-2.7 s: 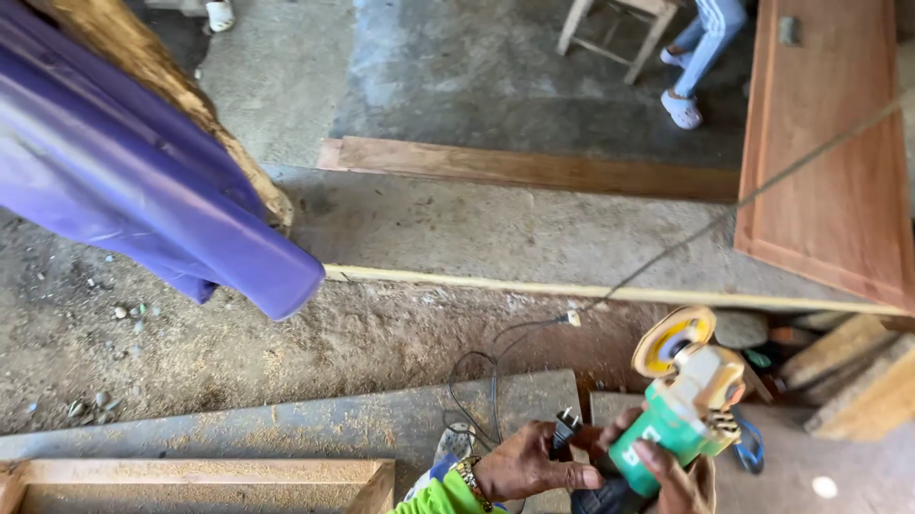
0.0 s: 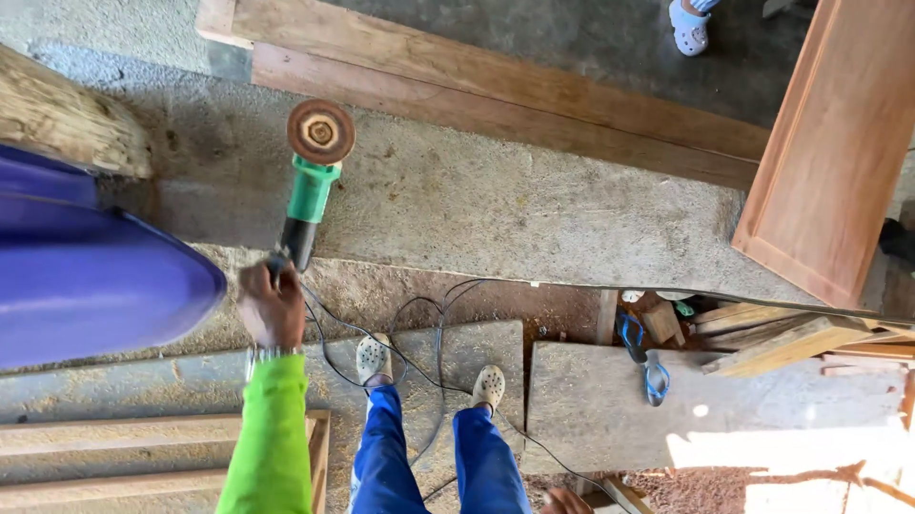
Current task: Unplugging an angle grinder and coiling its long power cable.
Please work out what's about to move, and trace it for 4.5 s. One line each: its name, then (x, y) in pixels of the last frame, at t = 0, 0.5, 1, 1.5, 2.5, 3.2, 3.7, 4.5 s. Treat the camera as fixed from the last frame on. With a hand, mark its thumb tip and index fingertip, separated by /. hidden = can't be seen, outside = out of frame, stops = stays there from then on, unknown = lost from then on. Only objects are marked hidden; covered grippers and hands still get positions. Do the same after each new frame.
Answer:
white power strip: (535, 283) (535, 283) (535, 283) (535, 283) (507, 358) (509, 360) (522, 345) (548, 349)
black grinder cord with plug: (343, 350) outside (375, 464) (438, 361) (487, 373) (483, 366) (487, 378) (496, 366)
grey plug with cord: hidden hidden hidden hidden hidden (505, 379) (522, 376) (551, 371)
left hand: (291, 262)/(278, 262) outside outside (423, 360)/(425, 356) (482, 380)/(478, 373) (488, 375)/(483, 371) (492, 388)/(489, 382) (499, 378)/(501, 367)

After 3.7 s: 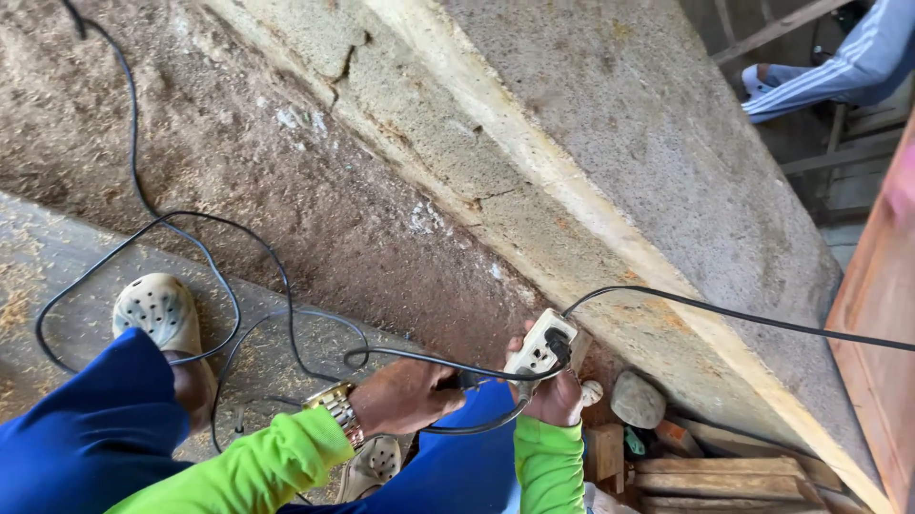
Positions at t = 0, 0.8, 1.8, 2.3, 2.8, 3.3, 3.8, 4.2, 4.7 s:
white power strip: (540, 348) (589, 358) (614, 371) (632, 373) (631, 372) (627, 365) stops
black grinder cord with plug: (457, 380) (515, 341) (518, 386) (513, 384) (518, 386) (527, 384) (533, 336) stops
grey plug with cord: (544, 395) (617, 402) (634, 415) (643, 417) (649, 425) (655, 418) (653, 417) (651, 414) (643, 411)
left hand: (462, 402)/(454, 392) (517, 366)/(517, 354) (516, 406)/(514, 384) (511, 403)/(514, 380) (509, 407)/(514, 379) (519, 408)/(526, 379) (533, 364)/(507, 356) (526, 357)/(504, 348) (527, 357)/(507, 351)
right hand: (565, 365)/(530, 323) (637, 353)/(599, 339) (667, 370)/(625, 347) (685, 377)/(641, 353) (684, 376)/(643, 353) (668, 376)/(627, 353) (676, 378)/(641, 347) (681, 375)/(644, 345) (687, 375)/(650, 343)

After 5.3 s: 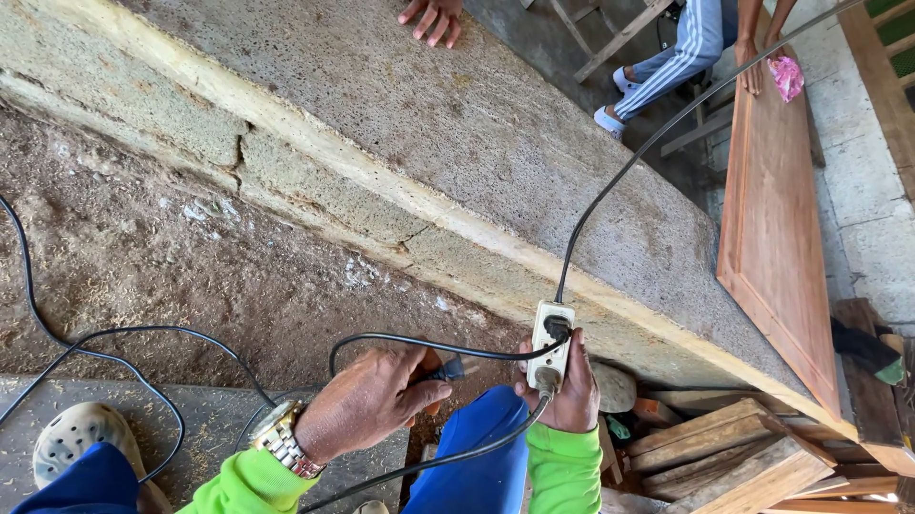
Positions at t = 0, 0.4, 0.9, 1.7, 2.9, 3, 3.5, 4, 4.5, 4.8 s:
white power strip: (550, 346) (545, 344) (542, 344) (530, 354) (504, 351) (505, 359) (516, 355) (527, 351) stops
black grinder cord with plug: (446, 370) (455, 382) (455, 381) (468, 372) (458, 340) (457, 348) (448, 342) (462, 391) stops
grey plug with cord: (546, 381) (532, 377) (526, 374) (505, 380) (479, 381) (478, 388) (489, 385) (505, 379) stops
left hand: (448, 390)/(432, 375) (453, 398)/(438, 385) (454, 397)/(437, 386) (462, 395)/(458, 375) (464, 352)/(444, 333) (465, 362)/(448, 339) (456, 361)/(448, 343) (465, 411)/(455, 393) (468, 407)/(459, 384) (464, 407)/(450, 384)
right hand: (586, 336)/(548, 325) (581, 336)/(542, 328) (578, 337)/(544, 322) (554, 351)/(532, 325) (527, 336)/(505, 320) (525, 342)/(505, 323) (511, 354)/(530, 335) (565, 337)/(517, 318) stops

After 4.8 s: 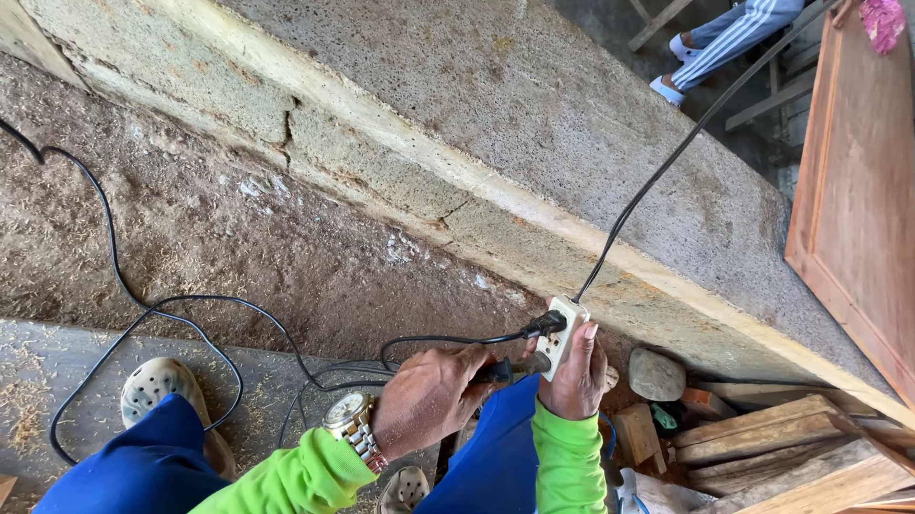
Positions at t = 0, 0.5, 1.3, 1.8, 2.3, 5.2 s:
black grinder cord with plug: (495, 373) (499, 382) (502, 388) (512, 367) (514, 368) hidden
grey plug with cord: (532, 364) (529, 368) (448, 373) (402, 376) stops
left hand: (494, 390)/(481, 366) (492, 398)/(488, 373) (497, 411)/(501, 388) (508, 385)/(504, 367) (510, 385)/(506, 371) unknown
right hand: (599, 326)/(555, 302) (595, 331)/(555, 304) (620, 327)/(572, 299) (609, 338)/(557, 302) (600, 343)/(550, 306) (592, 342)/(569, 319)

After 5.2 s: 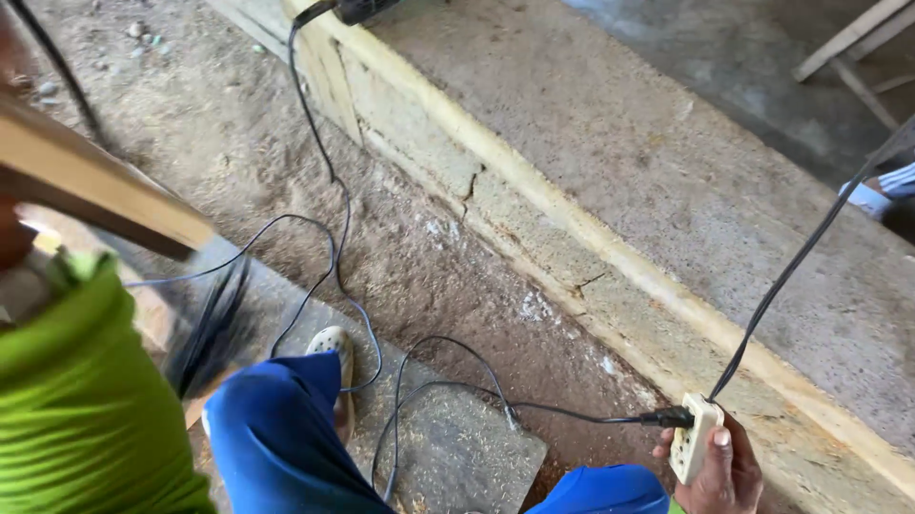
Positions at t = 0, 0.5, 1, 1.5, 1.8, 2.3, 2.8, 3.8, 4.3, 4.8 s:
white power strip: (693, 438) (668, 427) (615, 413) (625, 376) (636, 339) stops
coiled black extension cable: hidden hidden (456, 352) (516, 422) (530, 375) (556, 334) (548, 337) (552, 204) (554, 258) (560, 302)
black smartphone: hidden (180, 365) (359, 333) (664, 391) (435, 334) hidden hidden hidden hidden hidden
right hand: (722, 432)/(703, 405) (686, 406)/(682, 387) (626, 399)/(648, 389) (532, 387)/(549, 343) (568, 346)/(565, 323) (593, 297)/(580, 298) (594, 272)/(551, 287) (617, 329)/(589, 309) (588, 315)/(581, 282) (604, 338)/(591, 306)

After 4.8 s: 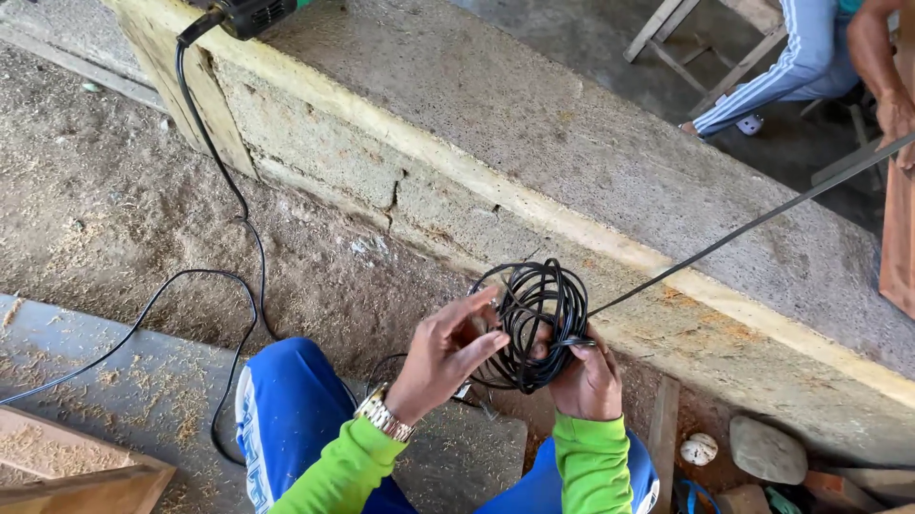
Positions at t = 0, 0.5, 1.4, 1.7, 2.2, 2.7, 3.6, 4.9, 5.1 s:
coiled black extension cable: (529, 324) (559, 337) (603, 321) (594, 313) (575, 336) (510, 309) (523, 321) (379, 197) (389, 219)
left hand: (498, 340)/(495, 294) (573, 294)/(567, 290) (620, 293)/(622, 264) (573, 330)/(530, 250) (563, 326)/(558, 294) (502, 300)/(503, 269) (501, 313)/(505, 282) (318, 190)/(333, 170) (336, 214)/(347, 191)
right hand: (579, 346)/(557, 320) (591, 357)/(572, 329) (648, 355)/(622, 316) (657, 355)/(635, 320) (639, 351)/(601, 324) (648, 370)/(642, 370) (571, 374)/(562, 357) (478, 418)/(477, 416) (486, 424)/(480, 434)

